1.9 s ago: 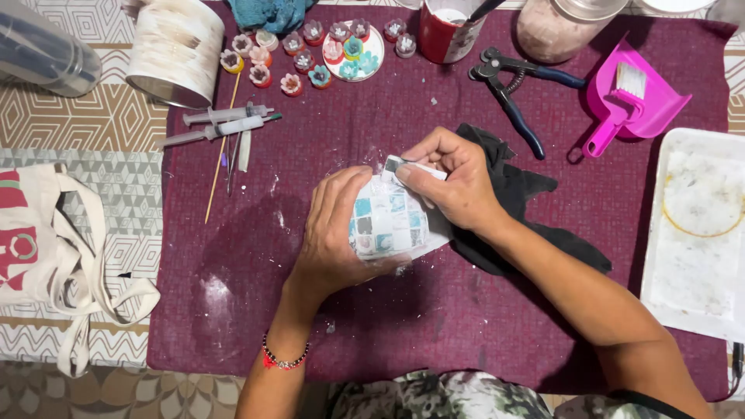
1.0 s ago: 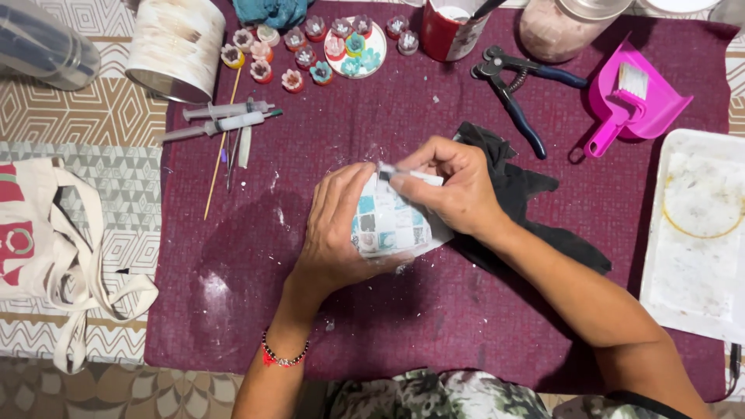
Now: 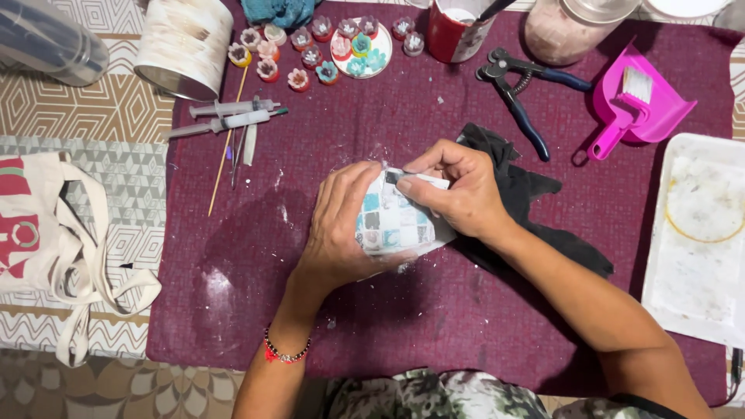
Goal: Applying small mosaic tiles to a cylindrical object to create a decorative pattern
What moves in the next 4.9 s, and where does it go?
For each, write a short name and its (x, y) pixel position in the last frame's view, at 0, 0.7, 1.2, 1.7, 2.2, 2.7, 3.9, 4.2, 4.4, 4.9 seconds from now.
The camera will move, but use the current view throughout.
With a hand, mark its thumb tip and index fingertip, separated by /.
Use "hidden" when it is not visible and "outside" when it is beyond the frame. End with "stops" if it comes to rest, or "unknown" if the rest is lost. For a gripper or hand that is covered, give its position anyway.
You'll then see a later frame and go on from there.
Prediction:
small flat scraper blade: (416, 179) (411, 180) (414, 180) (418, 178) (423, 180) (423, 182) (416, 185) (411, 186) (408, 192) (413, 181)
right hand: (403, 186)/(407, 170) (398, 186)/(403, 172) (400, 185)/(404, 169) (402, 183)/(409, 171) (406, 182)/(414, 172) (407, 186)/(415, 175) (398, 191)/(409, 180) (397, 190)/(405, 181) (394, 200)/(402, 191) (398, 187)/(403, 173)

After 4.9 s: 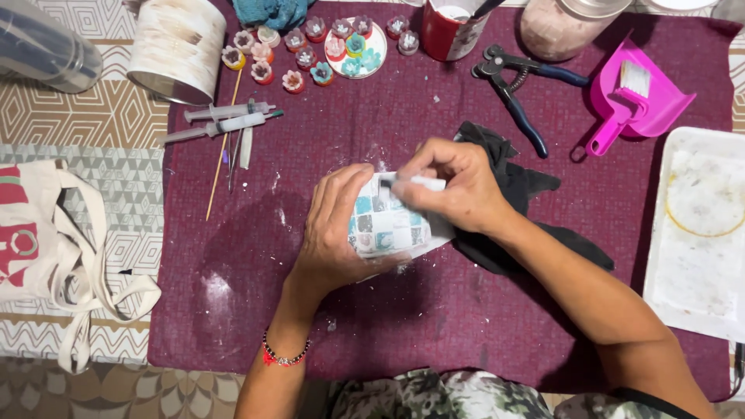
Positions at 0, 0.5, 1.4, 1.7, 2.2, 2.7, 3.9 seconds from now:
mosaic-tiled pot: (383, 215) (382, 215) (350, 180) (371, 208) (362, 198) (376, 203) (380, 196)
small flat scraper blade: (411, 184) (415, 179) (440, 147) (416, 185) (405, 212) (432, 175) (431, 190)
left hand: (416, 257)/(369, 173) (411, 262)/(361, 168) (375, 208)/(371, 194) (401, 241)/(311, 170) (402, 227)/(303, 184) (349, 201)/(378, 173) (420, 232)/(400, 180)
right hand: (396, 191)/(401, 176) (404, 182)/(405, 163) (439, 154)/(443, 131) (428, 188)/(427, 175) (426, 214)/(412, 205) (430, 178)/(422, 174) (418, 193)/(423, 174)

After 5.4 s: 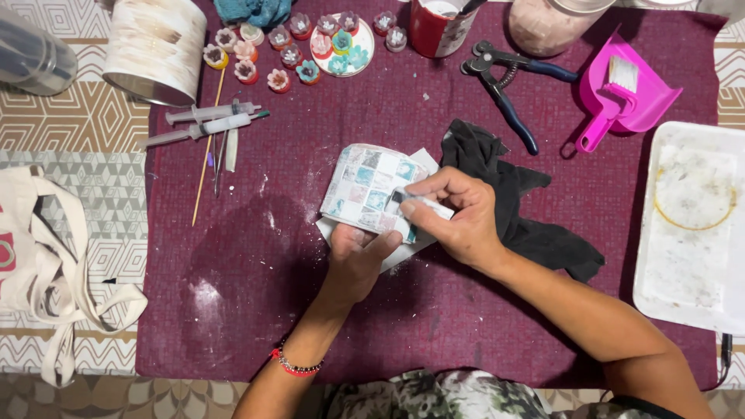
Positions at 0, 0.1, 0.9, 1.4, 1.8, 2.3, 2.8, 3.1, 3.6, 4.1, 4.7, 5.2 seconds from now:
small flat scraper blade: (421, 204) (423, 196) (419, 203) (431, 184) (430, 189) (430, 183) (434, 183) (433, 186) (431, 174) (435, 171) (433, 178) (430, 186)
left hand: (409, 220)/(407, 201) (408, 221)/(407, 200) (406, 222)/(402, 193) (409, 223)/(408, 203) (409, 228)/(405, 208) (410, 225)/(402, 199) (407, 230)/(396, 195) (406, 230)/(393, 191) (405, 228)/(393, 194) (404, 231)/(397, 200) (406, 228)/(397, 195) (405, 229)/(394, 194)
right hand: (403, 205)/(410, 189) (408, 195)/(414, 180) (403, 205)/(410, 188) (417, 183)/(423, 168) (415, 189)/(423, 172) (415, 186)/(423, 169) (422, 180)/(427, 166) (417, 187)/(425, 173) (415, 175)/(425, 158) (419, 169)/(427, 154) (419, 176)/(427, 160) (414, 187)/(422, 172)

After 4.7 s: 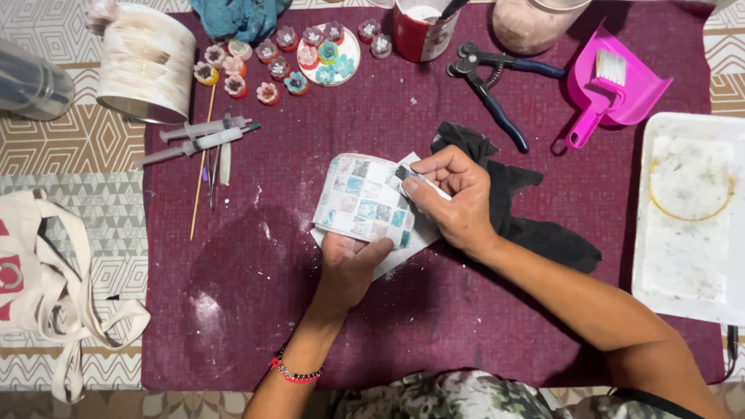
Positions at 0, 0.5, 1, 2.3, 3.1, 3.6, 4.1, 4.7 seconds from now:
small flat scraper blade: (421, 183) (418, 191) (413, 200) (421, 182) (429, 177) (427, 181) (426, 171) (425, 173)
right hand: (407, 182)/(414, 165) (403, 193)/(410, 178) (397, 203)/(405, 186) (404, 183)/(413, 168) (416, 172)/(424, 162) (412, 177)/(423, 164) (414, 168)/(421, 157) (414, 170)/(420, 159)

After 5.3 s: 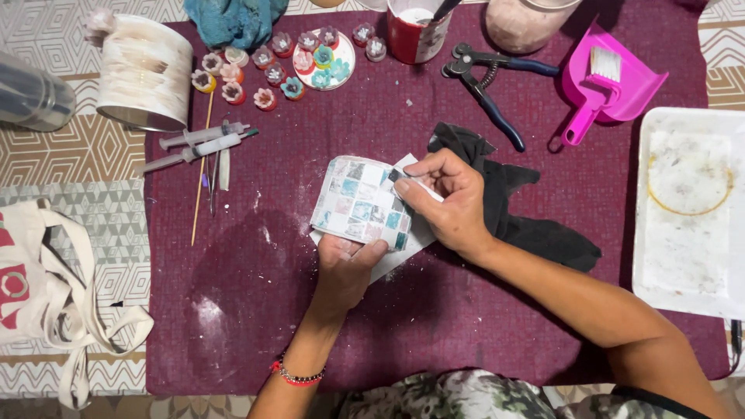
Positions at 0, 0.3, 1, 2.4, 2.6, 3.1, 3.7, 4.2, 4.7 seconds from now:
mosaic-tiled pot: (362, 203) (361, 204) (342, 191) (356, 197) stops
small flat scraper blade: (414, 185) (413, 189) (422, 170) (409, 206) (410, 205) (410, 213) (410, 208) stops
left hand: (390, 236)/(379, 203) (392, 238)/(381, 207) (381, 243)/(378, 243) (393, 247)/(368, 192) (392, 244)/(366, 192) (392, 246)/(363, 192) (393, 248)/(366, 194) stops
right hand: (400, 183)/(409, 171) (396, 189)/(405, 175) (418, 164)/(422, 150) (397, 201)/(399, 189) (397, 200)/(399, 190) (396, 208)/(398, 198) (399, 204)/(401, 194) (396, 206)/(396, 194) (396, 202)/(396, 188)

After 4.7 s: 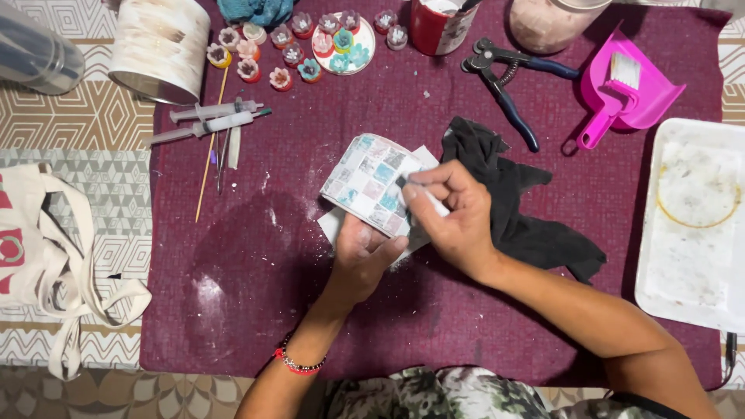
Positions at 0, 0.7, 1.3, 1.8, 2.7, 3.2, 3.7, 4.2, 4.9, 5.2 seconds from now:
small flat scraper blade: (423, 196) (418, 208) (416, 221) (417, 217) (416, 217) (412, 209) stops
right hand: (412, 191)/(413, 178) (406, 204)/(409, 193) (404, 216)/(410, 206) (406, 211)/(412, 201) (405, 211)/(411, 202) (401, 205)/(405, 195) (399, 208)/(401, 197) (399, 213)/(403, 202) (396, 215)/(403, 208) (400, 208)/(407, 198)

